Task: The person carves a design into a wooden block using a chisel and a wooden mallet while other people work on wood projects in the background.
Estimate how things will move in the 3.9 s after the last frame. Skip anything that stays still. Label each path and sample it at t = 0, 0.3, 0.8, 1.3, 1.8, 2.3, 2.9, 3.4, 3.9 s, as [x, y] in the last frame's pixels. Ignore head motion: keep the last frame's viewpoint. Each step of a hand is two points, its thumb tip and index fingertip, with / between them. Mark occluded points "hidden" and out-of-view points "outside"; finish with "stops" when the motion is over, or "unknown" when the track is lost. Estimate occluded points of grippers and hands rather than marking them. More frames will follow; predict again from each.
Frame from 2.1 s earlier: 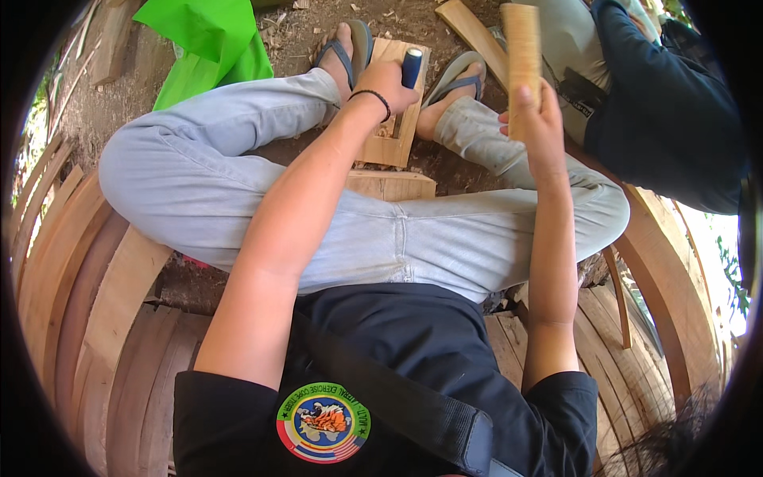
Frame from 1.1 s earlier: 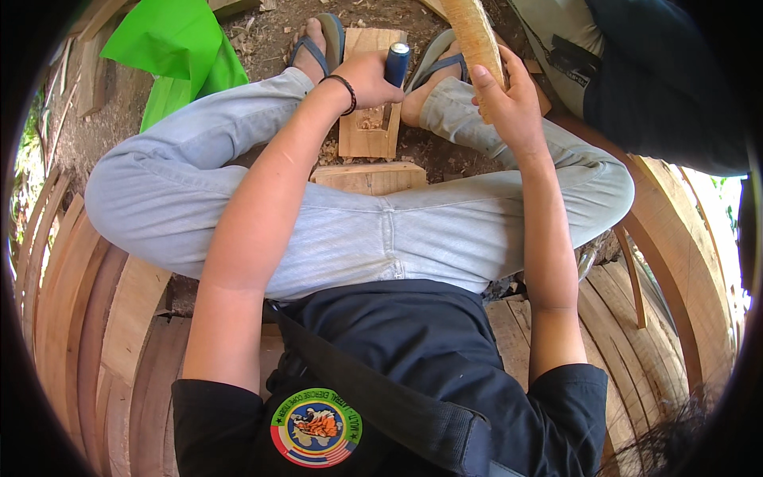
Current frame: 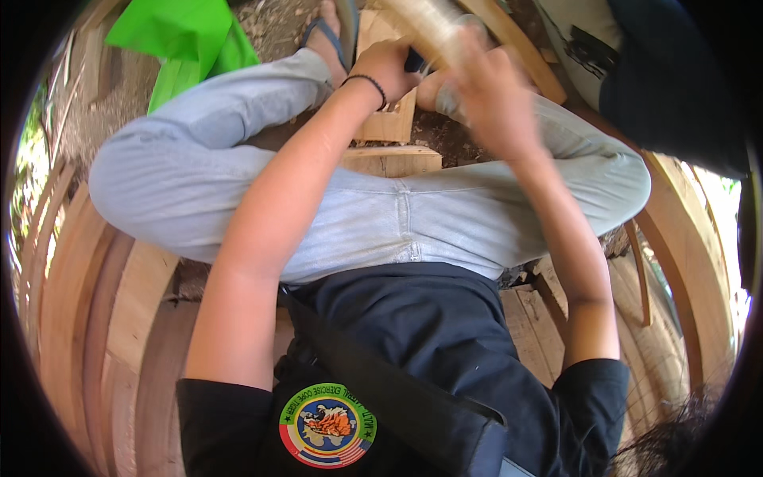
chisel with dark blue handle: [411, 62] [365, 18] [400, 55] [399, 57] [404, 56] [412, 64] [392, 55] [373, 62] [393, 63]
wooden mallet stick: [427, 26] [541, 37] [491, 45] [483, 47] [467, 44] [461, 16] [494, 42] [433, 4] [447, 68]
left hand: [414, 70]/[412, 52] [370, 18]/[348, 8] [413, 69]/[399, 49] [411, 67]/[396, 46] [418, 69]/[405, 46] [421, 72]/[412, 46] [407, 67]/[384, 56] [386, 72]/[370, 44] [414, 65]/[404, 51]
right hand: [451, 76]/[464, 40] [542, 31]/[553, 14] [493, 42]/[503, 18] [481, 47]/[493, 20] [467, 54]/[483, 20] [469, 36]/[456, 3] [497, 47]/[508, 7] [456, 47]/[462, 17] [460, 91]/[461, 63]

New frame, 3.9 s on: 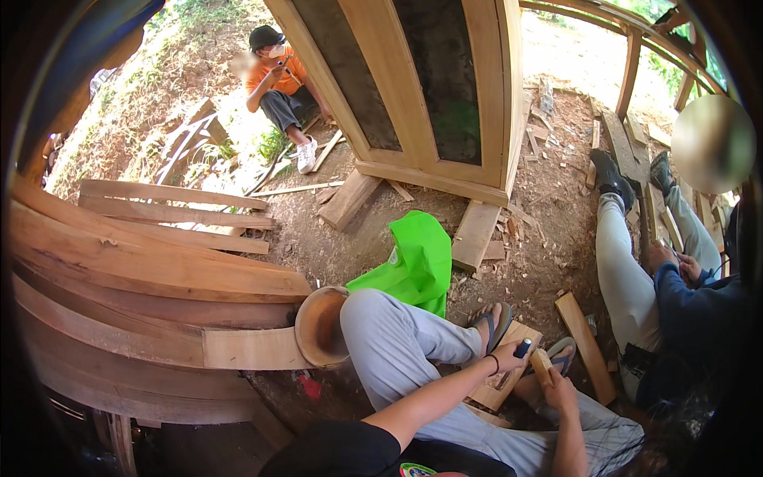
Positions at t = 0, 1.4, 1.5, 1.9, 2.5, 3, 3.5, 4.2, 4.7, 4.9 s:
chisel with dark blue handle: [516, 357] [503, 363] [502, 364] hidden hidden hidden [528, 376] stops
left hand: [527, 363]/[526, 351] [520, 342]/[517, 352] [520, 348]/[515, 357] [523, 386]/[512, 382] [528, 399]/[517, 392] [518, 406]/[512, 392] [531, 382]/[518, 373] [537, 387]/[526, 381] [530, 389]/[530, 377] [530, 387]/[530, 375]
right hand: [544, 385]/[553, 368] [539, 383]/[545, 370] [537, 379]/[542, 366] [538, 385]/[542, 372] [540, 388]/[547, 371] [543, 390]/[552, 370] [543, 390]/[552, 369] [545, 386]/[554, 370] [532, 396]/[550, 368] [527, 396]/[544, 364]

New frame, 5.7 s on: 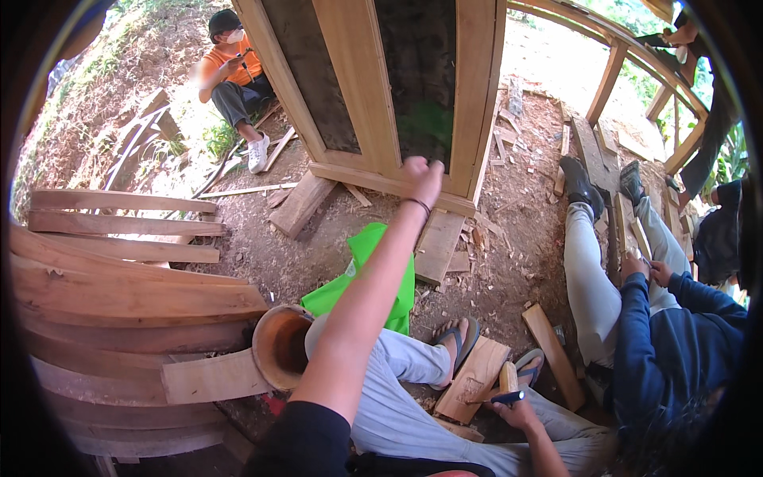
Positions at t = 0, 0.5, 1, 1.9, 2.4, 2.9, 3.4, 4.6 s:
wooden cabinet door with glass pane: [420, 60] [424, 89] [425, 103] [509, 86] [508, 86] [499, 82] [503, 88] [510, 93]
left hand: [441, 166]/[428, 165] [384, 93]/[365, 95] [371, 96]/[362, 106] [487, 232]/[478, 186] [490, 231]/[474, 188] [483, 227]/[472, 187] [486, 226]/[477, 186] [499, 226]/[482, 187]
right hand: [494, 408]/[495, 402] [494, 412]/[496, 407] [493, 410]/[494, 406] [498, 400]/[500, 398] [497, 399]/[502, 392] [498, 396]/[501, 392] [499, 398]/[503, 387] [497, 399]/[502, 393]

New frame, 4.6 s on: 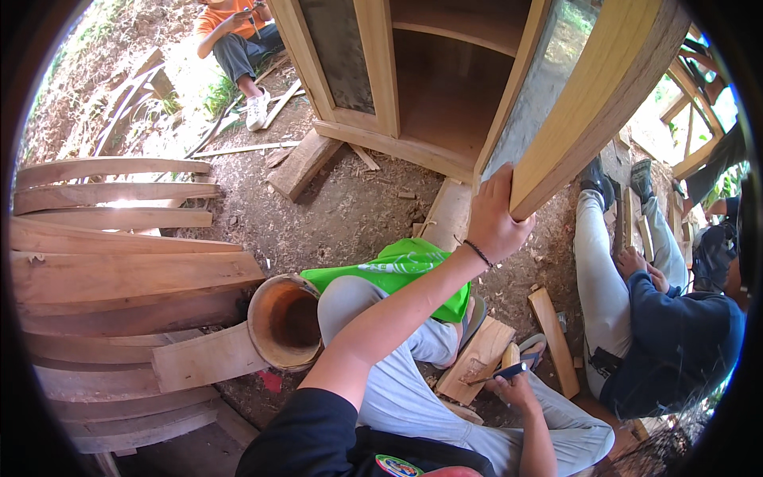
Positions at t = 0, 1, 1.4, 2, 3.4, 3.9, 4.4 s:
wooden cabinet door with glass pane: [554, 69] [549, 90] [557, 98] [567, 61] [619, 79] stops
left hand: [526, 207]/[515, 164] [514, 247]/[499, 198] [513, 251]/[500, 204] [514, 250]/[504, 205] [461, 37]/[464, 23] [443, 31]/[447, 42] [468, 33]/[472, 38]

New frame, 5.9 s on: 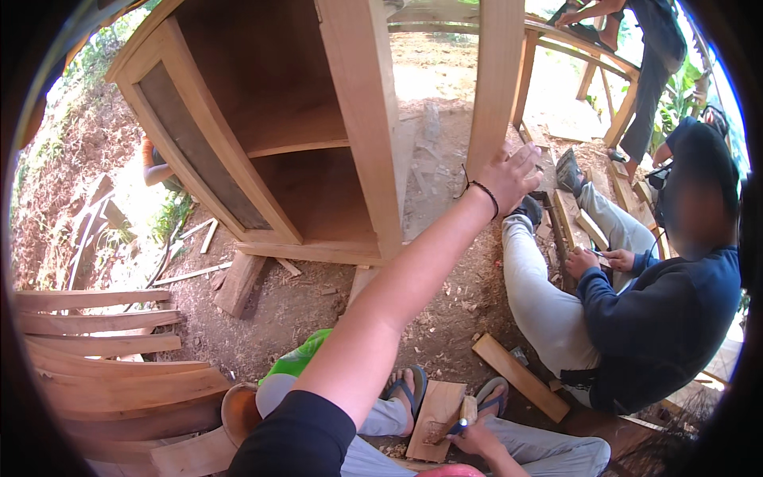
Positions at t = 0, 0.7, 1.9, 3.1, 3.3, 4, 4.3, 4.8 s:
chisel with dark blue handle: [453, 432] [460, 427] [468, 424] [468, 423] [472, 422] [456, 406] stops
wooden cabinet door with glass pane: [434, 113] [428, 109] [283, 134] [295, 131] stops
left hand: [522, 194]/[538, 173] [507, 251]/[503, 232] [311, 259]/[287, 225] [478, 434]/[475, 417] [479, 428]/[472, 418] [466, 413]/[460, 397] [471, 412]/[467, 399] [472, 412]/[469, 400]
right hand: [448, 439]/[458, 435] [457, 438]/[464, 430] [463, 432]/[467, 422] [458, 436]/[459, 427] [460, 440]/[463, 424] [464, 435]/[469, 414] stops

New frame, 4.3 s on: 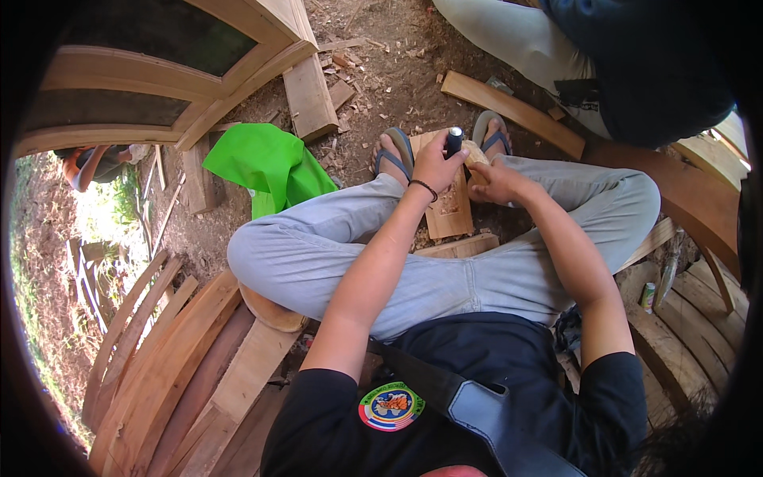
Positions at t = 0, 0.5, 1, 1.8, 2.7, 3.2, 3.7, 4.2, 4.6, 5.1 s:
chisel with dark blue handle: [452, 150] [453, 153] [443, 156] [434, 154] [429, 151] [429, 147] [433, 149] [435, 150] [440, 144] [444, 147]
left hand: [467, 153]/[455, 141] [468, 152]/[458, 141] [459, 157]/[445, 152] [448, 151]/[434, 148] [436, 147]/[425, 134] [438, 146]/[428, 134] [441, 151]/[434, 141] [444, 156]/[437, 144] [448, 151]/[438, 140] [453, 154]/[444, 140]
right hand: [475, 191]/[469, 166] [474, 193]/[470, 167] [475, 194]/[471, 168] [473, 192]/[467, 167] [473, 193]/[468, 168] [476, 191]/[471, 166] [474, 193]/[469, 171] [477, 192]/[472, 165] [481, 184]/[483, 152] [490, 170]/[491, 159]

